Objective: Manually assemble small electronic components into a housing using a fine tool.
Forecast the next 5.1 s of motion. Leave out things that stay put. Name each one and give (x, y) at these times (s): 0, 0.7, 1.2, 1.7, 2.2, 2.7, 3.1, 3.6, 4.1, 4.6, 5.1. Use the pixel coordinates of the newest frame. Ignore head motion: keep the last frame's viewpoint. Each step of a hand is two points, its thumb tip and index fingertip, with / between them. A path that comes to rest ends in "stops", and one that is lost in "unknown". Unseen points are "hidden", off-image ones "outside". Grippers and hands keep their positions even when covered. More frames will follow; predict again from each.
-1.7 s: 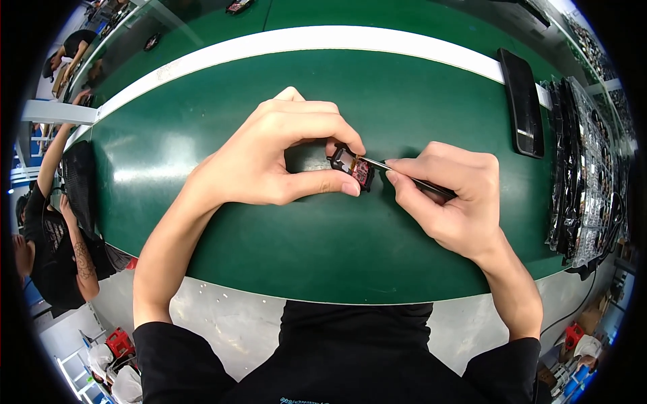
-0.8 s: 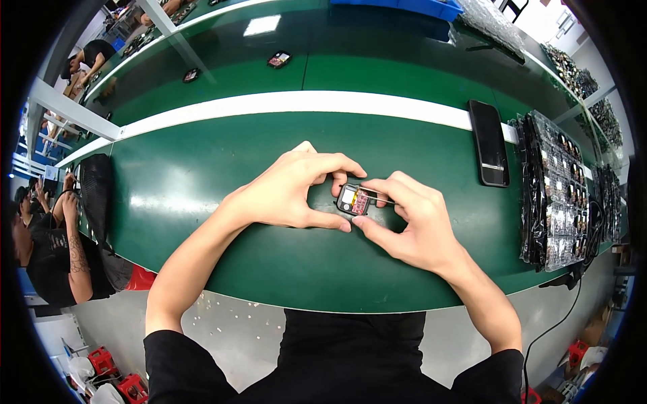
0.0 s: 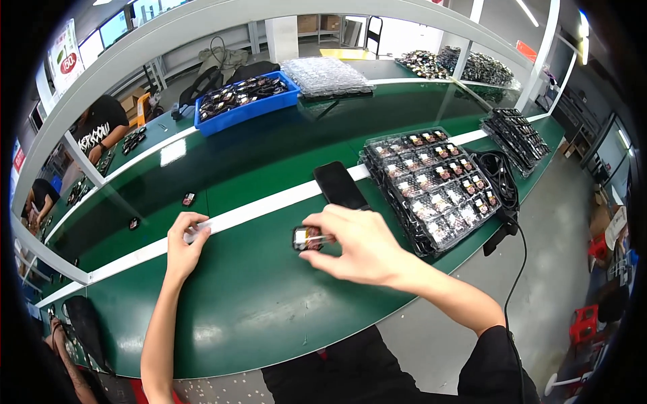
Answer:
metal tweezers: (321, 238) (438, 140) (274, 245) (278, 268) (276, 274) stops
black smartwatch housing with circuit board: (189, 199) (210, 211) (232, 272) (236, 277) (237, 277) (237, 276) (236, 275) (235, 280) stops
left hand: (208, 232)/(204, 220) (213, 221)/(207, 203) (252, 289)/(243, 255) (251, 299)/(246, 269) (253, 299)/(248, 270) (250, 299)/(246, 269) (250, 295)/(245, 270) (246, 302)/(244, 273) (247, 305)/(245, 277) stops
right hand: (310, 253)/(311, 225) (424, 141)/(428, 141) (271, 248)/(265, 243) (273, 270)/(268, 265) (274, 275)/(270, 274) (273, 275)/(267, 271) (274, 275)/(264, 268) (271, 277)/(265, 272) (273, 277)/(269, 275) stops

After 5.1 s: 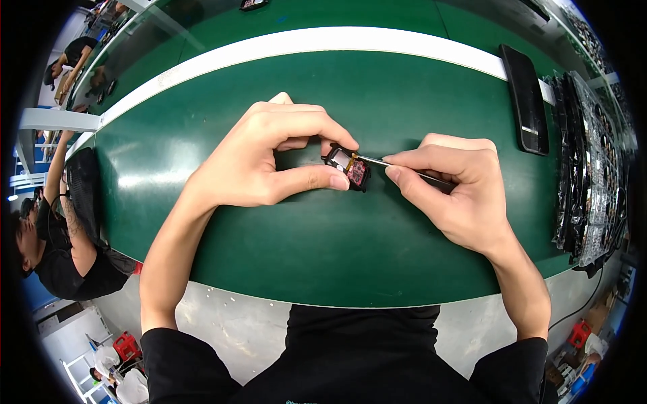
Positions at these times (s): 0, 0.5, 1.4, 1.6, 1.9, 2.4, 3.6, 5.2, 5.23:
metal tweezers: (404, 170) (406, 173) (394, 170) (372, 177) (425, 181) (613, 205) (417, 131) (402, 146) (402, 146)
black smartwatch housing with circuit board: (348, 168) (348, 169) (358, 166) (360, 167) (414, 160) (612, 194) hidden hidden hidden
black smartwatch housing with circuit board: (253, 3) (253, 3) (253, 3) (253, 3) (253, 3) outside (347, 129) (366, 128) (365, 129)
left hand: (336, 193)/(349, 149) (335, 192)/(349, 156) (339, 196)/(363, 134) (329, 190)/(362, 136) (330, 91)/(335, 65) (305, 4)/outside (351, 164)/(356, 113) (349, 170)/(361, 122) (348, 170)/(360, 122)
right hand: (401, 171)/(395, 165) (401, 173)/(395, 168) (374, 185)/(379, 144) (362, 191)/(369, 150) (411, 187)/(429, 142) (602, 196)/(616, 190) (408, 138)/(399, 126) (403, 151)/(399, 135) (403, 151)/(399, 135)

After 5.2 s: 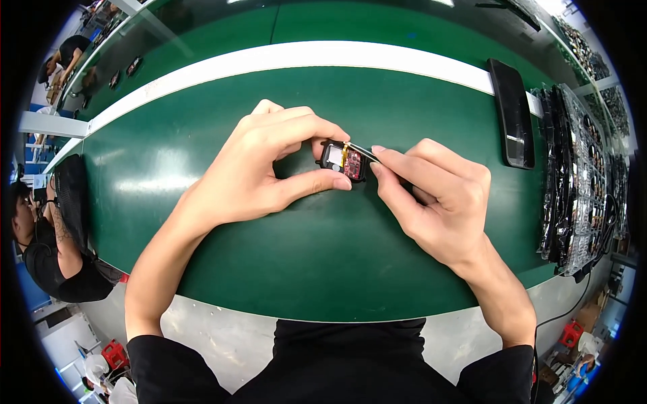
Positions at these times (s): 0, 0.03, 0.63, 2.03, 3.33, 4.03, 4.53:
metal tweezers: (384, 165) (384, 165) (392, 176) (393, 175) (397, 152) (379, 176) (574, 234)
black smartwatch housing with circuit board: (344, 161) (343, 161) (334, 170) (335, 168) (339, 167) (360, 173) (569, 220)
black smartwatch housing with circuit board: (133, 66) (133, 66) (133, 66) (133, 66) (133, 66) (133, 66) (193, 37)
left hand: (330, 188)/(343, 141) (330, 188)/(343, 140) (320, 200)/(342, 151) (325, 193)/(341, 156) (328, 196)/(347, 150) (320, 173)/(350, 128) (201, 39)/(199, 26)
right hand: (385, 170)/(381, 154) (385, 169)/(381, 154) (382, 177)/(376, 163) (384, 175)/(379, 166) (390, 154)/(389, 145) (359, 194)/(371, 157) (552, 233)/(576, 212)

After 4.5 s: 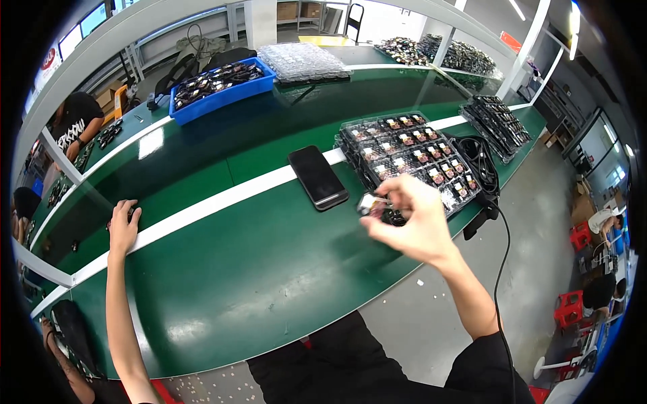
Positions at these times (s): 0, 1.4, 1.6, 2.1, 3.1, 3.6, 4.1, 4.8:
metal tweezers: (392, 208) (473, 201) (470, 206) (299, 243) (253, 262) (258, 259) (258, 264) (253, 266)
black smartwatch housing with circuit board: (132, 211) (211, 269) (212, 269) (223, 267) (214, 265) stops
left hand: (137, 210)/(132, 200) (212, 292)/(209, 259) (211, 290)/(209, 259) (237, 283)/(229, 257) (236, 291)/(230, 257) (235, 288)/(230, 256) (235, 285)/(228, 255) (237, 292)/(231, 258)
right hand: (368, 223)/(382, 195) (465, 201)/(464, 198) (458, 206)/(460, 199) (301, 253)/(288, 240) (252, 263)/(246, 260) (255, 261)/(251, 259) (252, 268)/(248, 260) (251, 267)/(246, 263)

